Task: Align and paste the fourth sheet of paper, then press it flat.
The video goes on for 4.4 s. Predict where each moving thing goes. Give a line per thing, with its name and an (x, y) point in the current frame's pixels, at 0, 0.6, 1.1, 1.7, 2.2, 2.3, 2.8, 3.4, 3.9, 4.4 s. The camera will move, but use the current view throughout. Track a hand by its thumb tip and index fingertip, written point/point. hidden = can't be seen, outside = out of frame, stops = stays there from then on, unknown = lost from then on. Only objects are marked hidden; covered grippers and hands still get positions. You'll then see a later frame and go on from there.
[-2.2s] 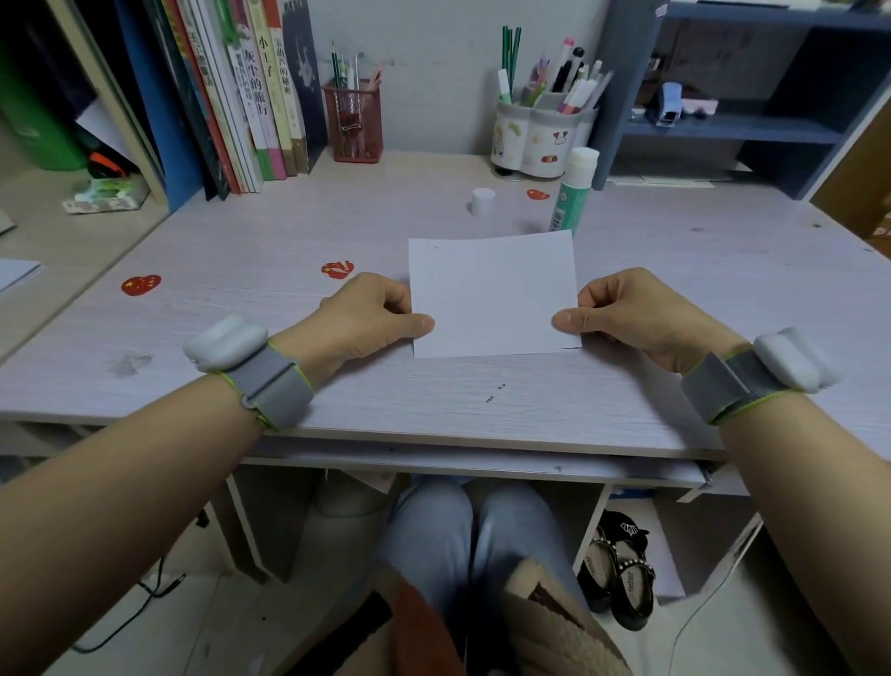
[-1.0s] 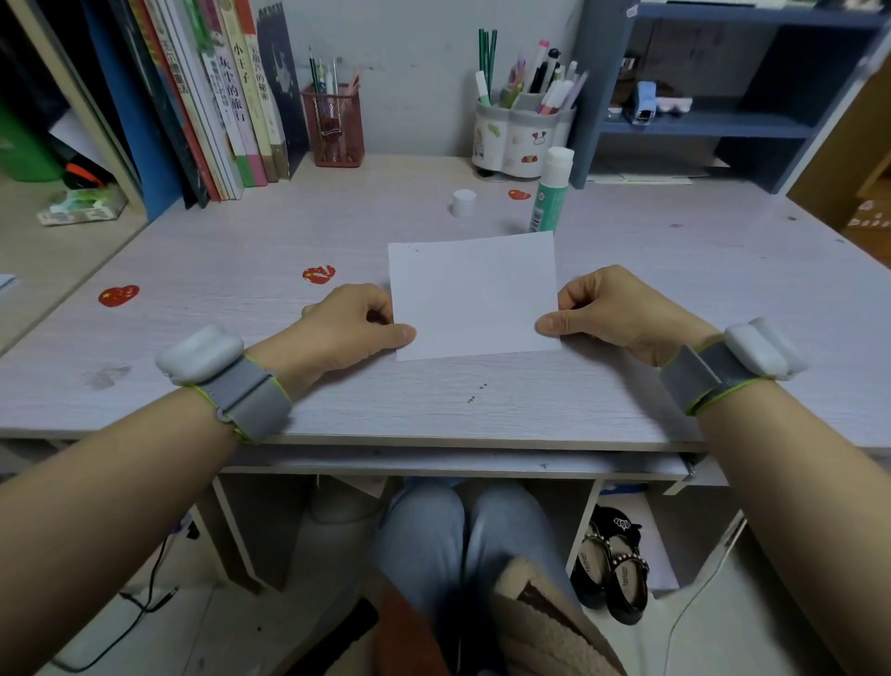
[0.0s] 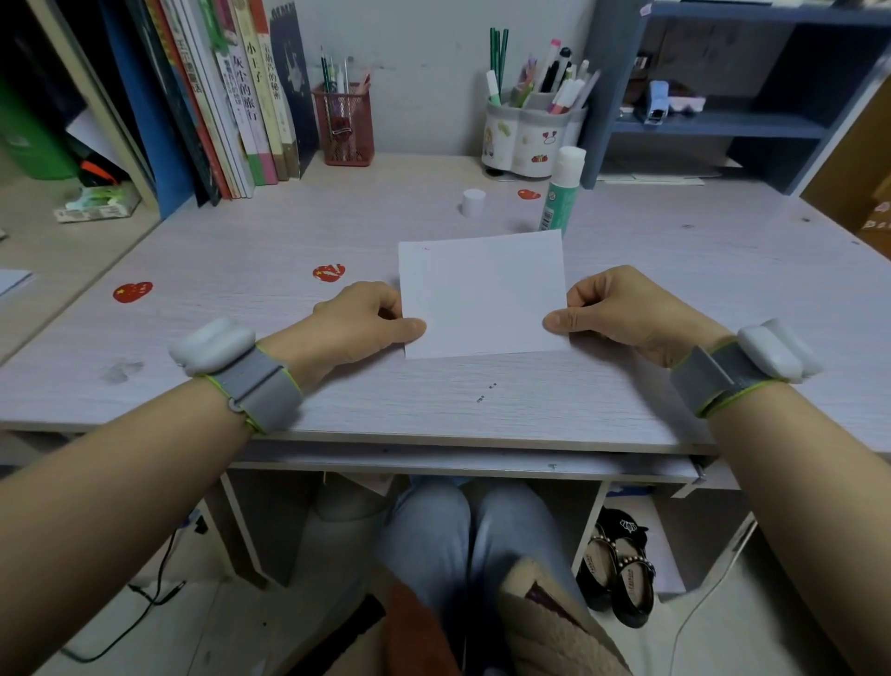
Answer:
left hand: (429, 322)/(414, 331) (429, 337)/(413, 334) (429, 333)/(413, 333) (430, 337)/(413, 335) (426, 334)/(413, 331) (427, 336)/(414, 331) (432, 343)/(414, 332) (454, 337)/(417, 299) (506, 342)/(447, 205) (445, 346)/(376, 230)
right hand: (538, 320)/(567, 328) (538, 323)/(566, 333) (540, 318)/(574, 326) (539, 323)/(563, 331) (541, 331)/(572, 332) (542, 331)/(571, 333) (546, 341)/(563, 334) stops

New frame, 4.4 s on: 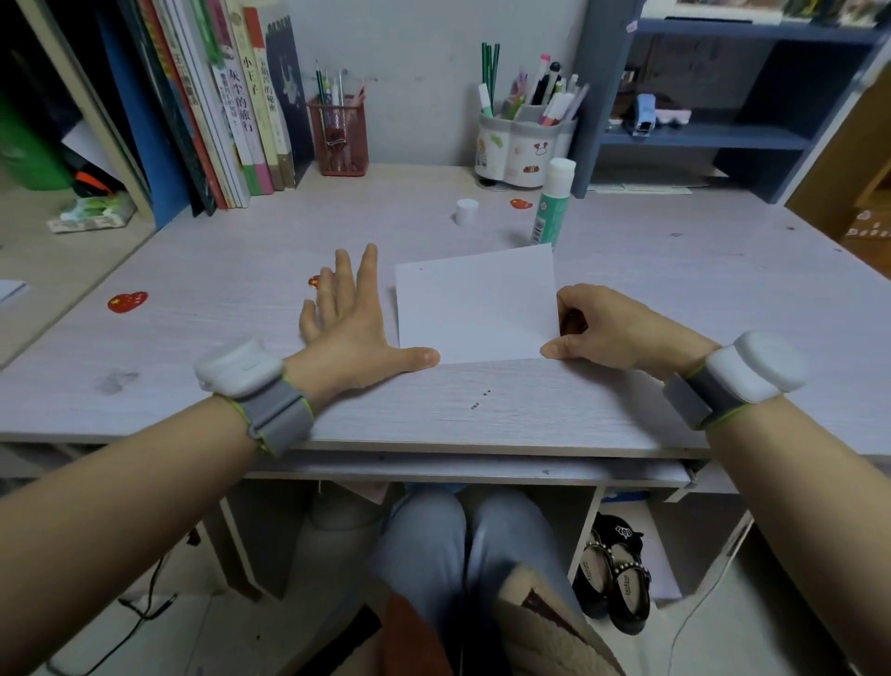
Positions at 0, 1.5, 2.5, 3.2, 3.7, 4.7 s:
white paper sheet: (476, 307) (461, 323) (459, 328) (470, 326) (467, 327) (467, 317)
left hand: (440, 354)/(371, 239) (441, 356)/(415, 246) (420, 330)/(416, 287) (437, 326)/(439, 280) (394, 325)/(399, 283) (452, 319)/(439, 250)
right hand: (538, 344)/(547, 329) (472, 339)/(464, 343) (496, 313)/(485, 283) (501, 313)/(494, 271) (523, 314)/(518, 279) (521, 271)/(526, 278)

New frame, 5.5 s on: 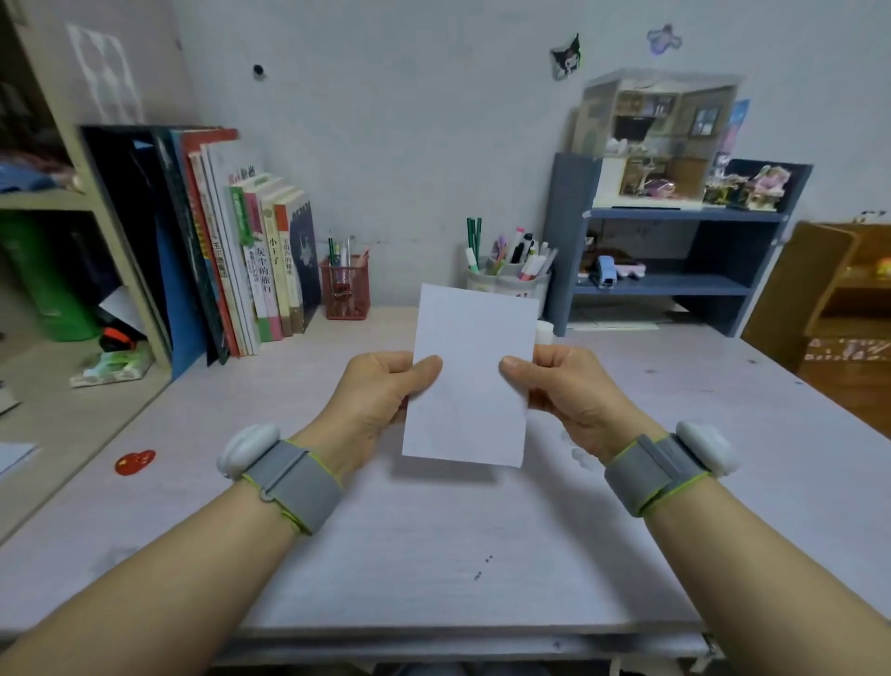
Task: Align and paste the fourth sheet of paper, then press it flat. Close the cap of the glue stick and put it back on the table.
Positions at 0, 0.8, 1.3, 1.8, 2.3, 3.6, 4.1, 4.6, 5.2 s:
white paper sheet: (471, 375) (497, 291) (531, 258) (523, 301) (533, 311) (515, 359) stops
green and white glue stick: (543, 333) (543, 333) (543, 333) (543, 333) (543, 333) (543, 333) (509, 356) (540, 316) (550, 324)
left hand: (441, 357)/(449, 369) (455, 315)/(458, 308) (486, 298)/(465, 257) (483, 326)/(462, 298) (475, 324)/(481, 323) (432, 368)/(425, 332) (459, 376)/(475, 340) (507, 363)/(508, 336) (490, 362)/(466, 339)
right hand: (499, 363)/(494, 370) (552, 272)/(553, 279) (580, 269)/(584, 279) (565, 313)/(569, 317) (574, 326)/(574, 323) (548, 381)/(530, 353) (498, 391)/(506, 372) (518, 334)/(533, 325) (531, 343)/(547, 342)

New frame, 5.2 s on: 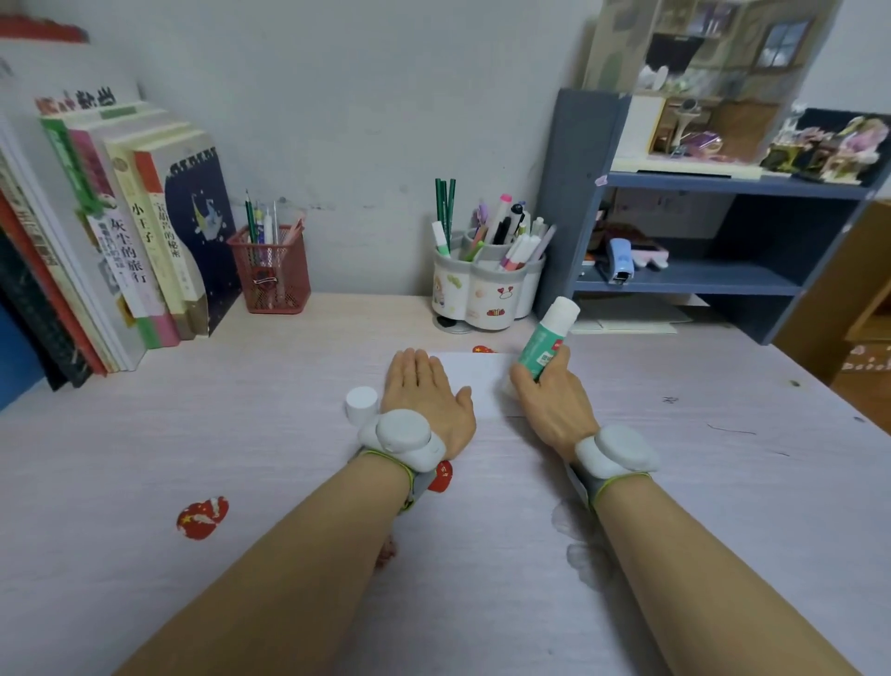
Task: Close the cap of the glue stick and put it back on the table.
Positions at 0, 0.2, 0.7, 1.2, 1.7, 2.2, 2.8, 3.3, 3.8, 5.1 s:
green and white glue stick: (543, 344) (557, 350) (474, 383) (411, 460) (388, 434) (361, 438) (350, 449) (363, 446) (358, 460) (341, 452)
left hand: (459, 385)/(428, 349) (458, 390)/(418, 346) (414, 355)/(406, 319) (418, 442)/(431, 421) (396, 409)/(408, 395) (377, 400)/(372, 389) (370, 402)/(358, 402) (366, 422)/(371, 380) (385, 421)/(359, 403) (345, 422)/(353, 380)
right hand: (515, 362)/(536, 359) (529, 366)/(547, 366) (440, 419)/(460, 398) (438, 465)/(401, 504) (452, 459)/(400, 517) (436, 457)/(419, 468) (397, 501)/(426, 471) (442, 448)/(391, 506) (382, 525)/(408, 475) (409, 461)/(355, 518)

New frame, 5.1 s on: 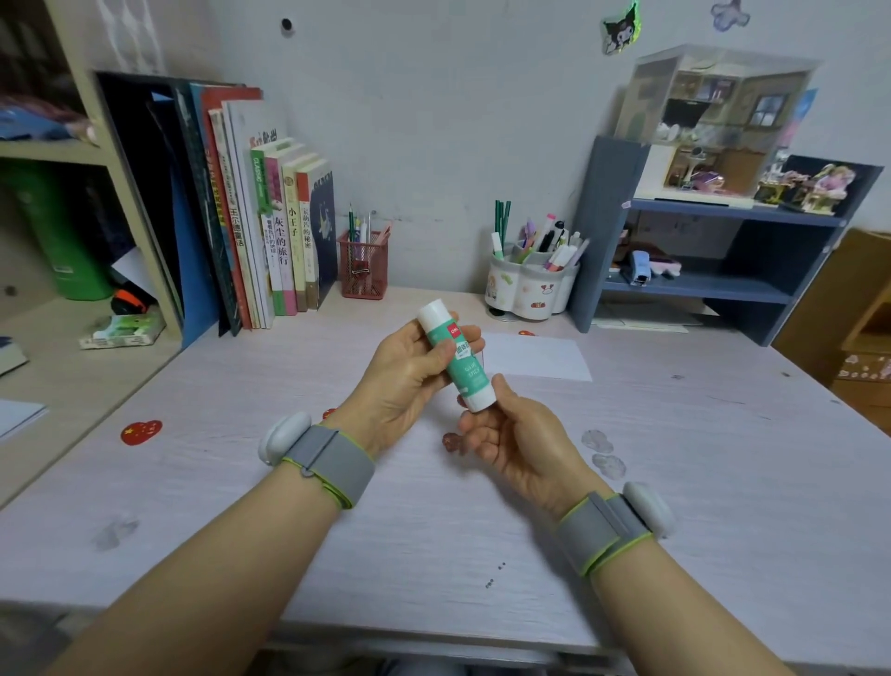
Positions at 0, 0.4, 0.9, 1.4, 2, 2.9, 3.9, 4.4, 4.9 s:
green and white glue stick: (457, 355) (447, 361) (445, 355) (440, 363) (450, 363) (490, 368) (483, 369) stops
white glue stick cap: hidden hidden hidden hidden hidden (443, 356) (491, 311) (491, 316) (488, 329)
left hand: (456, 341)/(462, 316) (458, 334)/(437, 339) (444, 335)/(447, 322) (446, 342)/(442, 338) (457, 333)/(440, 339) (441, 322)/(434, 308) (505, 308)/(504, 293) (506, 314)/(507, 300) (502, 335)/(500, 293)
right hand: (491, 374)/(457, 404) (455, 410)/(483, 386) (474, 377)/(458, 385) (475, 374)/(475, 377) (475, 397)/(492, 368) (476, 380)/(489, 352) (468, 381)/(479, 356) (466, 383)/(477, 359) (506, 340)/(487, 325)

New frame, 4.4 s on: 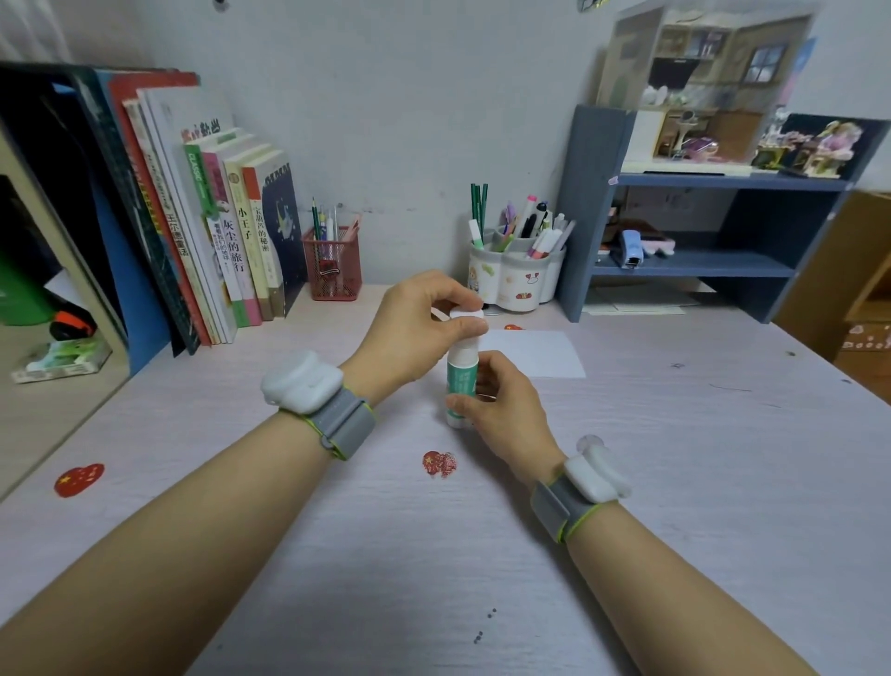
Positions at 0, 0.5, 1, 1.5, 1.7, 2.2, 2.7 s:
green and white glue stick: (462, 378) (461, 381) (460, 384) (459, 384) (459, 376) (407, 319) (405, 306)
white glue stick cap: (466, 321) (465, 335) (460, 341) (457, 342) (460, 338) (406, 291) (405, 280)
left hand: (483, 317)/(483, 301) (481, 340)/(475, 294) (477, 349)/(467, 295) (474, 350)/(465, 305) (472, 391)/(465, 356) (419, 334)/(407, 318) (414, 325)/(405, 307)
right hand: (445, 395)/(457, 366) (486, 345)/(465, 328) (447, 334)/(441, 324) (449, 336)/(451, 317) (465, 328)/(452, 326) (500, 362)/(507, 346) (463, 365)/(477, 343)

